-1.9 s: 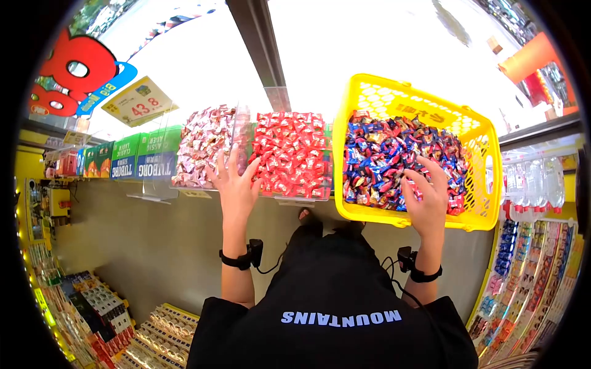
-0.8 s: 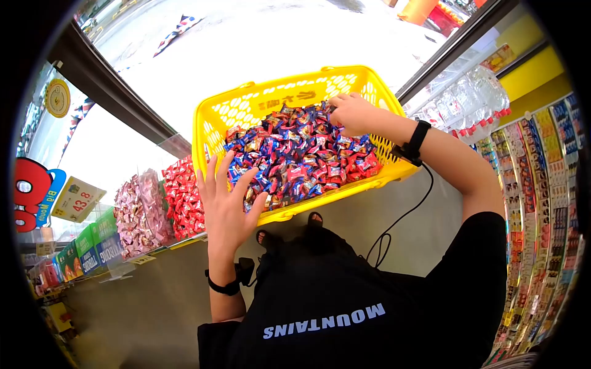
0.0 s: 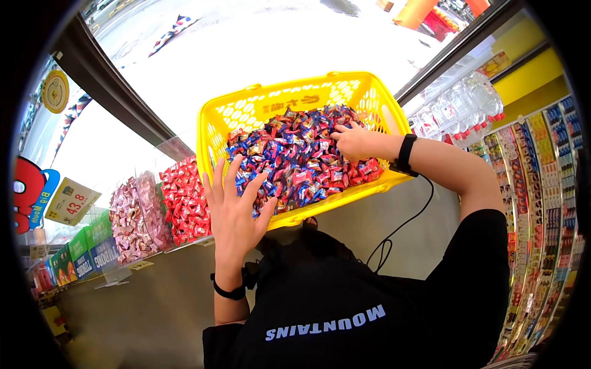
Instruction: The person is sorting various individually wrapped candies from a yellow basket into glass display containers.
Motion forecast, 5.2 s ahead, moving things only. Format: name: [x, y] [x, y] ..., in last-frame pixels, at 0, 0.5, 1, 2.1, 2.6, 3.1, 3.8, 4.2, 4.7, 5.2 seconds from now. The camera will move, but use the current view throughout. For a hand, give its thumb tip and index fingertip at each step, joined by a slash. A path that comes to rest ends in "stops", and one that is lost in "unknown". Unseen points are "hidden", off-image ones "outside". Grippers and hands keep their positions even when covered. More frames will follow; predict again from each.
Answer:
red wrapped candy: hidden [295, 195] [284, 203] [182, 230] hidden hidden hidden hidden hidden hidden
left hand: [268, 200]/[262, 175] [275, 209]/[269, 186] [274, 210]/[270, 204] [189, 223]/[184, 222] [200, 231]/[195, 229] [195, 212]/[190, 202] [356, 120]/[370, 104] [362, 174]/[363, 160] [350, 166]/[348, 159] [346, 166]/[349, 157]
right hand: [350, 158]/[344, 149] [306, 194]/[302, 187] [289, 210]/[288, 198] [290, 201]/[288, 190] [289, 199]/[285, 189] [290, 197]/[290, 188] [393, 146]/[395, 137] [395, 143]/[396, 134] [394, 142]/[395, 134] [390, 143]/[392, 135]

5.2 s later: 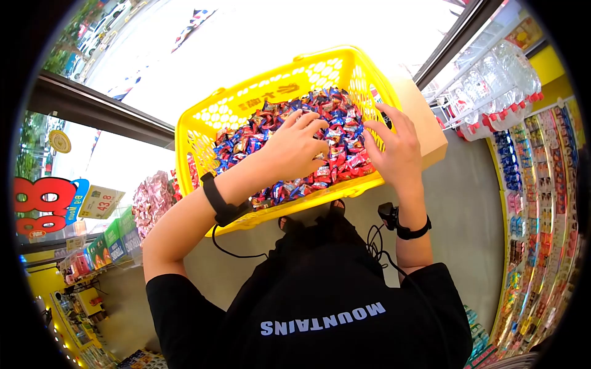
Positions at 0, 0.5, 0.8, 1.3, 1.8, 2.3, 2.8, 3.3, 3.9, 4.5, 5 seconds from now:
red wrapped candy: hidden hidden hidden [322, 148] [309, 171] [249, 212] [216, 229] [196, 215] [176, 224] hidden hidden
left hand: [319, 163]/[324, 152] [338, 175]/[340, 163] [336, 174]/[337, 166] [317, 157]/[312, 145] [295, 175]/[305, 166] [241, 215]/[241, 206] [219, 234]/[210, 222] [193, 221]/[188, 218] [176, 226]/[175, 223] [177, 216]/[168, 204] [222, 208]/[214, 187]
right hand: [367, 134]/[370, 124] [369, 134]/[372, 124] [370, 135]/[372, 125] [370, 134]/[372, 126] [318, 175]/[320, 157] [262, 212]/[254, 203] [228, 227]/[221, 221] [226, 215]/[214, 208] [234, 204]/[220, 198] [230, 205]/[221, 201] [276, 170]/[278, 155]

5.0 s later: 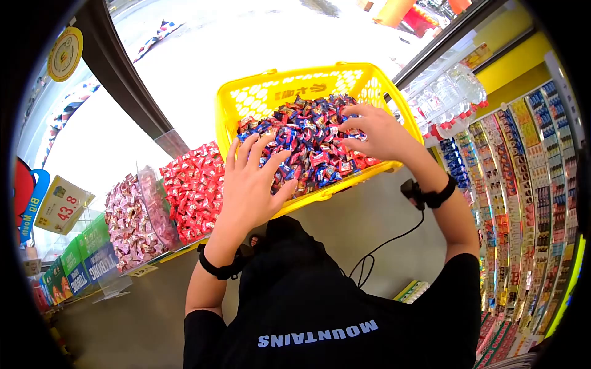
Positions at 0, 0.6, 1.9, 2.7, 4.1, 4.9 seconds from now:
left hand: [291, 181]/[284, 156] [288, 182]/[283, 156] [285, 180]/[281, 173] [286, 180]/[280, 171] [195, 201]/[191, 195] [351, 94]/[363, 82]
right hand: [346, 143]/[344, 132] [344, 132]/[348, 123] [295, 176]/[293, 169] [298, 177]/[294, 168] [299, 167]/[299, 162] [395, 124]/[397, 114]

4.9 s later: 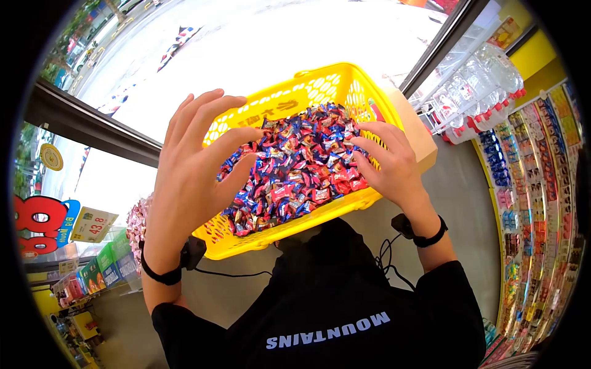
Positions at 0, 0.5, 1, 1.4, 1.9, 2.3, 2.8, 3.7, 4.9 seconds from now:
red wrapped candy: hidden hidden hidden hidden [353, 165] [332, 166] [257, 223] [218, 242] [202, 196]
left hand: [240, 155]/[249, 137] [366, 179]/[368, 153] [362, 187]/[362, 177] [359, 185]/[364, 155] [354, 174]/[351, 162] [316, 174]/[312, 171] [253, 230]/[250, 215] [222, 245]/[214, 232] [207, 200]/[200, 195]
right hand: [358, 153]/[357, 141] [376, 143]/[375, 129] [373, 143]/[373, 131] [374, 142]/[373, 129] [372, 144]/[373, 130] [332, 182]/[334, 162] [264, 227]/[261, 218] [228, 241]/[211, 237] [229, 223]/[217, 220]

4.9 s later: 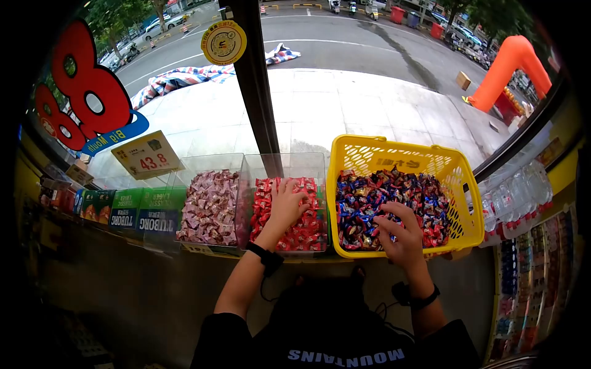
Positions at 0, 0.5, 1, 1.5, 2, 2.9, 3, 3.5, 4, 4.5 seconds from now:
red wrapped candy: hidden hidden hidden hidden hidden [402, 231] [399, 233] [393, 240] [396, 234] [399, 234]
left hand: [307, 207]/[304, 199] [301, 205]/[302, 192] [364, 228]/[368, 207] [376, 232]/[377, 211] [376, 231]/[376, 212] [392, 242]/[397, 222] [391, 240]/[398, 225] [395, 242]/[392, 232] [389, 239]/[390, 231] [389, 238]/[391, 234]
right hand: [381, 227]/[378, 219] [380, 226]/[377, 216] [387, 237]/[387, 226] [447, 230]/[443, 221] [436, 234]/[430, 224] [407, 233]/[411, 225] [403, 235]/[408, 227] [402, 242]/[403, 229] [404, 237]/[406, 231] [400, 241]/[400, 231]

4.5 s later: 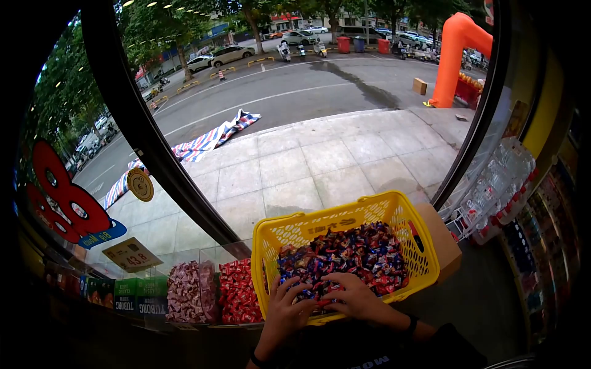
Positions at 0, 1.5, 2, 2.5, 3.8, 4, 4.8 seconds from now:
red wrapped candy: [323, 303] [316, 302] [221, 297] [235, 305] hidden hidden hidden
left hand: [314, 307]/[313, 304] [316, 308]/[310, 299] [221, 300]/[214, 297] [237, 310]/[232, 301] [375, 228]/[383, 213] [393, 239]/[398, 230] [388, 277]/[388, 266]
right hand: [326, 308]/[324, 299] [330, 299]/[319, 291] [330, 291]/[324, 283] [335, 286]/[331, 279] [408, 263]/[408, 255] stops

